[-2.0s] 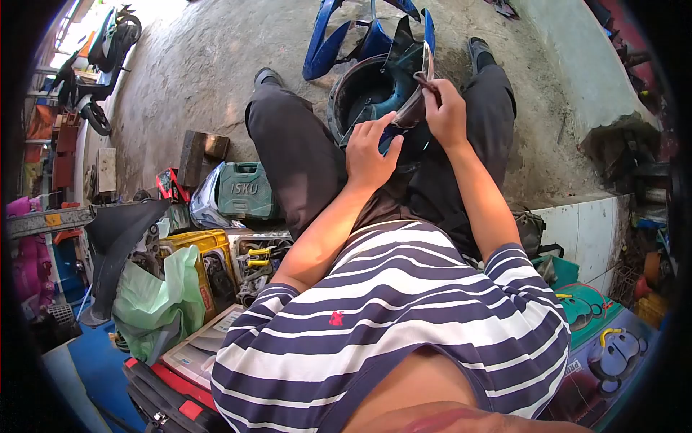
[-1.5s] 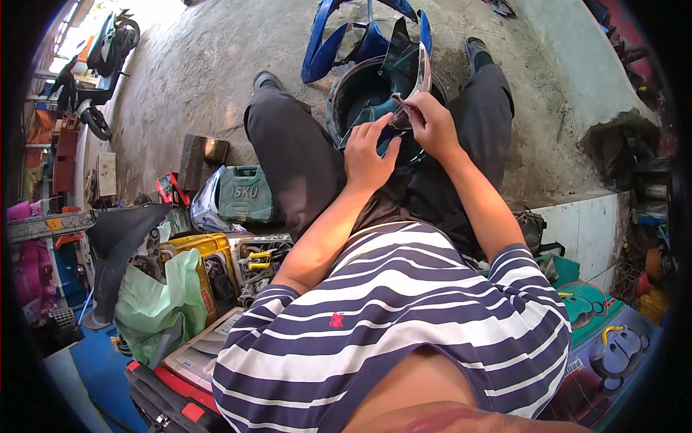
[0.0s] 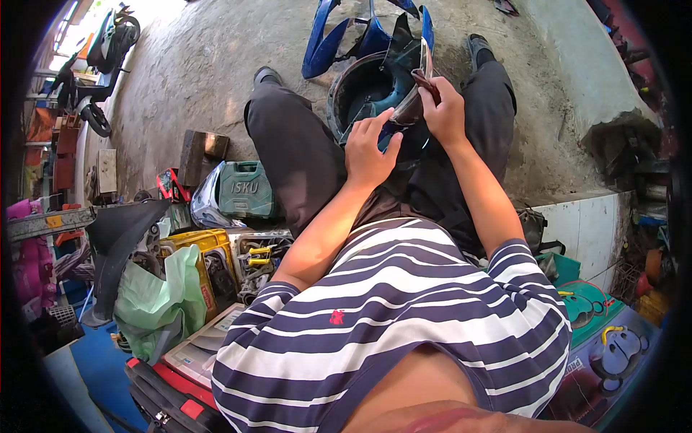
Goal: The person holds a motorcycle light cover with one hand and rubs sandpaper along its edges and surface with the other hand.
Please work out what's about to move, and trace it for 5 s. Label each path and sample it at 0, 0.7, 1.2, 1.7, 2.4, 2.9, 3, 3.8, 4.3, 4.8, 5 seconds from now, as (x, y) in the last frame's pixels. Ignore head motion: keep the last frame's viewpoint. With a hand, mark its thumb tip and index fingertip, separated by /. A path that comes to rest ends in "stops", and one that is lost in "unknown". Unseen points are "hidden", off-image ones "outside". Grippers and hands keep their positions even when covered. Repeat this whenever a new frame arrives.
folded piece of sandpaper: (423, 81) (424, 79) (401, 99) (420, 82) (413, 82) (396, 97) (414, 80) (398, 96) (420, 80) (397, 98) (414, 80)
right hand: (418, 91)/(418, 86) (423, 88)/(423, 82) (409, 104)/(409, 97) (418, 92)/(420, 87) (413, 95)/(414, 89) (407, 101)/(407, 95) (413, 93)/(415, 87) (409, 96)/(410, 91) (416, 91)/(417, 85) (406, 101)/(407, 95) (414, 90)/(416, 86)

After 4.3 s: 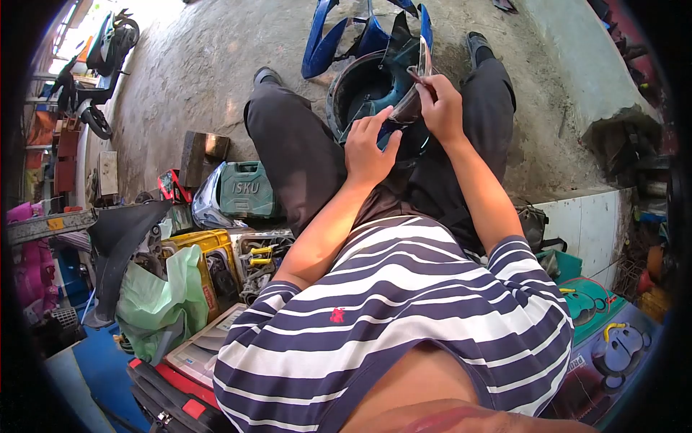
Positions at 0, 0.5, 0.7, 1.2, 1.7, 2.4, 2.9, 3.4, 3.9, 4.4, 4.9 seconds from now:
folded piece of sandpaper: (418, 78) (396, 97) (412, 78) (395, 97) (423, 76) (414, 79) (401, 92) (416, 76) (394, 97) (420, 73) (393, 98)
right hand: (415, 89)/(416, 83) (405, 99)/(406, 93) (413, 88)/(415, 84) (405, 97)/(405, 94) (417, 83)/(418, 80) (416, 89)/(417, 84) (409, 95)/(410, 92) (416, 87)/(418, 84) (405, 96)/(406, 91) (417, 82)/(417, 79) (403, 98)/(401, 94)

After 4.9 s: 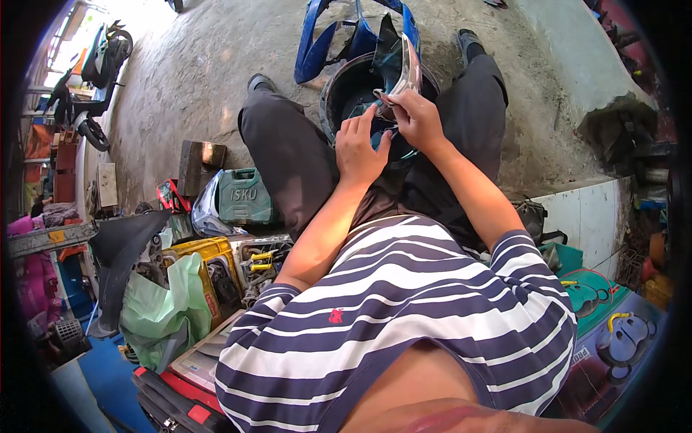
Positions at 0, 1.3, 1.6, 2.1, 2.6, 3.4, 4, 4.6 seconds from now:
folded piece of sandpaper: (384, 99) (393, 85) (400, 80) (383, 94) (401, 76) (388, 74) (403, 66) (403, 66)
left hand: (388, 133)/(375, 104) (386, 133)/(376, 113) (384, 131)/(375, 110) (376, 127)/(373, 103) (372, 125)/(373, 103) (382, 128)/(360, 94) stops
right hand: (394, 99)/(392, 94) (400, 95)/(397, 89) (401, 94)/(398, 87) (394, 98)/(392, 92) (401, 85)/(403, 79) (389, 78)/(383, 68) (392, 76)/(390, 66) (394, 73)/(393, 65)

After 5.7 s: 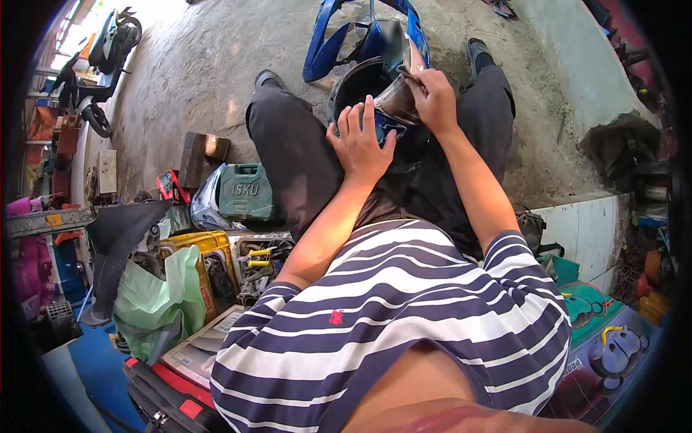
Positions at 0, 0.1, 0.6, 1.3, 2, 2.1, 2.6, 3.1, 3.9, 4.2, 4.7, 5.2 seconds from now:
folded piece of sandpaper: (409, 75) (403, 81) (392, 83) (393, 83) (396, 81) (414, 70) (397, 79) (393, 86) (409, 75) (396, 82) (414, 69) (402, 79)

